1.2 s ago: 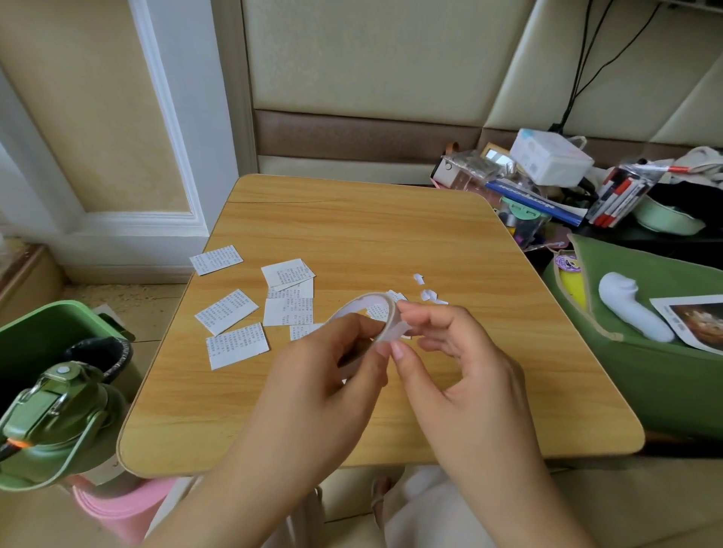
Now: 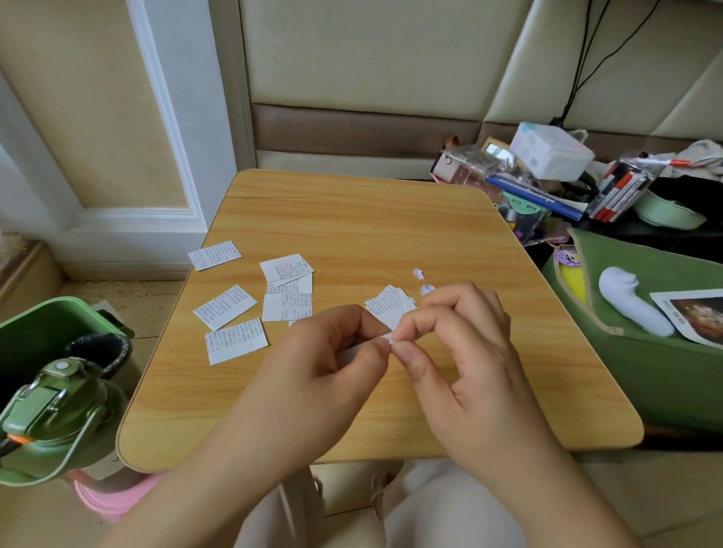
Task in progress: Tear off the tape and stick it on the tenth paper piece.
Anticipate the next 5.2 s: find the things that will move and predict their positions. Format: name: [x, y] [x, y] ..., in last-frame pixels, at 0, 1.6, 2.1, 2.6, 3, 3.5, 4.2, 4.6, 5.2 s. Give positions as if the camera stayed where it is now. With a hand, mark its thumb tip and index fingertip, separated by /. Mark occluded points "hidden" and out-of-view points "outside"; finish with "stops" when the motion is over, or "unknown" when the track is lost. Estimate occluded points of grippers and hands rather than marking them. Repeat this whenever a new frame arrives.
white tape roll: [359, 350] [365, 378] [354, 367] [342, 355] [343, 349] [329, 300] [325, 299] [331, 302] [342, 302]
small piece of adhesive tape: hidden [392, 313] [401, 312] [411, 310] [412, 314] [413, 298] [418, 298] [422, 295] [417, 300]
left hand: [394, 331]/[396, 345] [374, 359]/[412, 335] unknown
right hand: [398, 332]/[394, 334] [444, 335]/[401, 291] [451, 319]/[440, 292] [428, 313]/[413, 301] [428, 317]/[409, 312] [434, 315]/[428, 300] [417, 314]/[419, 302] [425, 312]/[423, 310] [435, 315]/[450, 294]

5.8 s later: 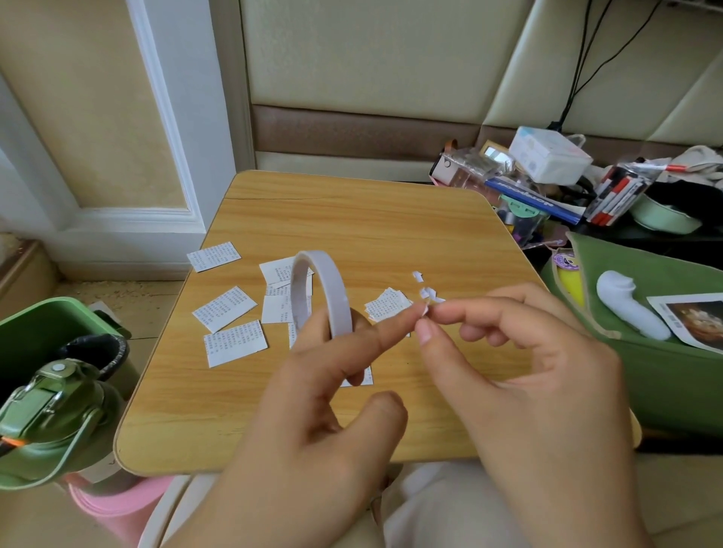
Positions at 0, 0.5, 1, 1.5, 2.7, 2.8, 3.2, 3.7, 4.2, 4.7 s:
white tape roll: [320, 297] [326, 305] [327, 302] [320, 290] [330, 302] [332, 303] [337, 311] [333, 318] [343, 311] [339, 291]
small piece of adhesive tape: [425, 310] [420, 310] [424, 313] [425, 317] [427, 327] [428, 327] [423, 331] [381, 281] [384, 279] [395, 289]
white tape backing scrap: hidden hidden hidden [428, 317] [431, 327] [430, 327] [429, 331] [443, 296] [440, 302] [440, 302]
left hand: [409, 405]/[463, 308] [400, 413]/[456, 319] [403, 412]/[460, 322] [400, 408]/[462, 299] [399, 414]/[466, 340] [404, 414]/[466, 340] [391, 403]/[442, 332] [352, 321]/[396, 295] [359, 305]/[396, 297] [358, 301]/[402, 301]
right hand: [425, 327]/[420, 317] [429, 324]/[416, 331] [426, 329]/[416, 330] [428, 335]/[417, 335] [425, 352]/[415, 332] [418, 354]/[417, 337] [424, 350]/[421, 354] [446, 297]/[441, 302] [452, 285]/[434, 281] [397, 289]/[387, 294]

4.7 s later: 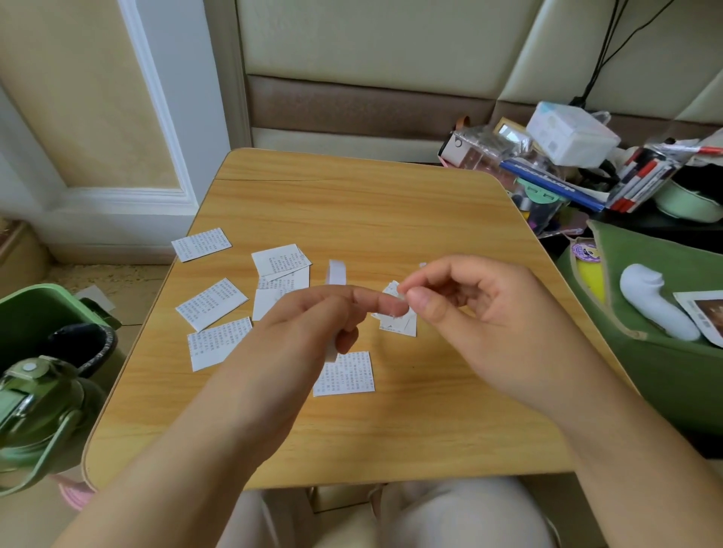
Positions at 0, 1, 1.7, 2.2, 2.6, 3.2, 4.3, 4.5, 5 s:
white tape roll: [336, 296] [288, 289] [276, 298] [322, 341] [330, 345] [331, 346] [349, 339] [357, 339] [360, 344]
small piece of adhesive tape: [403, 295] [433, 268] [429, 242] [463, 311] [455, 313] [418, 357] [414, 388] stops
paper slip with dense writing: [394, 310] [394, 310] [391, 311] [413, 393] stops
left hand: [359, 310]/[412, 309] [334, 309]/[365, 292] [325, 346]/[348, 328] [373, 413]/[378, 408] [384, 406]/[386, 399] [382, 403]/[383, 399] [397, 420]/[396, 392] [401, 414]/[400, 390] [397, 409]/[393, 387]
right hand: [406, 295]/[394, 300] [415, 303]/[423, 264] [407, 290]/[426, 233] [428, 367]/[459, 305] [430, 364]/[451, 308] [447, 362]/[418, 360] [442, 401]/[409, 389] [443, 402]/[408, 389] [443, 400]/[407, 372]

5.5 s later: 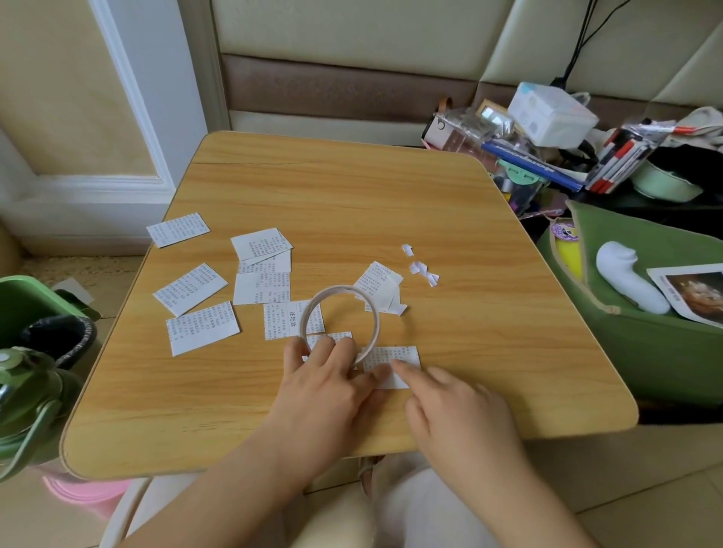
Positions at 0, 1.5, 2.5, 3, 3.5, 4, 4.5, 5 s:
white tape roll: [339, 325] [312, 334] [309, 320] [310, 322] [310, 321] [304, 321] [303, 323] [282, 308]
paper slip with writing and blank margin: [378, 284] [378, 284] [403, 274] [392, 366] [390, 367] [390, 363] [386, 363] [404, 351]
left hand: [379, 385]/[379, 368] [360, 398]/[363, 381] [348, 381]/[350, 375] [354, 382]/[357, 379] [359, 383]/[352, 375] [361, 394]/[343, 378] [362, 392]/[343, 378] [358, 359]/[348, 341]
right hand: [414, 399]/[393, 383] [436, 348]/[423, 331] [413, 264]/[416, 266] [400, 348]/[419, 372] [397, 348]/[421, 376] [398, 354]/[405, 356] [392, 366]/[396, 365] [412, 347]/[414, 362]

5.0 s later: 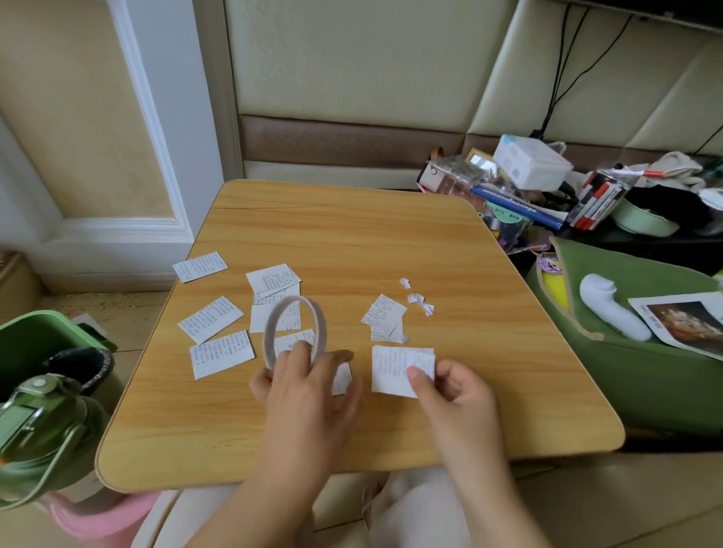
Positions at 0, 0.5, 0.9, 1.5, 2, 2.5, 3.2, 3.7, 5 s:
white tape roll: [295, 334] [343, 325] [345, 321] [343, 321] [343, 322] [335, 321] [336, 327] [334, 327] [331, 345]
paper slip with writing and blank margin: [402, 372] [445, 372] [452, 372] [447, 369] [447, 374] [442, 371] [438, 372] [435, 370] [434, 348]
left hand: [362, 380]/[352, 364] [423, 367]/[416, 366] [434, 355]/[418, 369] [414, 357]/[416, 372] [423, 348]/[411, 386] [404, 354]/[410, 375] [407, 357]/[417, 369] [404, 355]/[414, 371] [414, 365]/[405, 356]
right hand: [409, 369]/[411, 383] [438, 363]/[442, 355] [474, 365]/[475, 368] [472, 361]/[471, 361] [468, 363]/[467, 367] [484, 361]/[473, 359] [476, 356]/[473, 360] [459, 345]/[471, 369] [431, 350]/[432, 352]

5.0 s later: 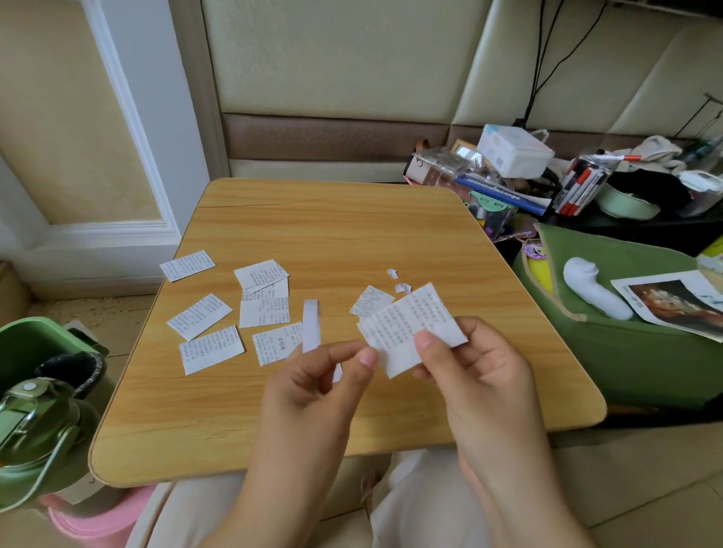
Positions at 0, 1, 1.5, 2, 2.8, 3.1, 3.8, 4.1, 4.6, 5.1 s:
white tape roll: [312, 330] [339, 296] [320, 312] [312, 312] [293, 333] stops
paper slip with writing and blank margin: [411, 329] [411, 346] [391, 331] [401, 334] [373, 370] stops
left hand: [391, 345]/[385, 338] [395, 321]/[388, 343] [370, 330]/[367, 341] [362, 324]/[368, 344] [359, 393]/[351, 376] [364, 388]/[353, 376] [359, 390]/[350, 373] [362, 386]/[351, 378] [361, 396]/[350, 376] [361, 397]/[351, 376]
right hand: [410, 331]/[411, 334] [383, 343]/[397, 332] [408, 311]/[407, 339] [377, 325]/[369, 329] [376, 364]/[395, 347] [360, 364]/[362, 371] [383, 352]/[385, 359] [364, 357]/[366, 363] [375, 355]/[378, 360] [381, 356]/[386, 362]

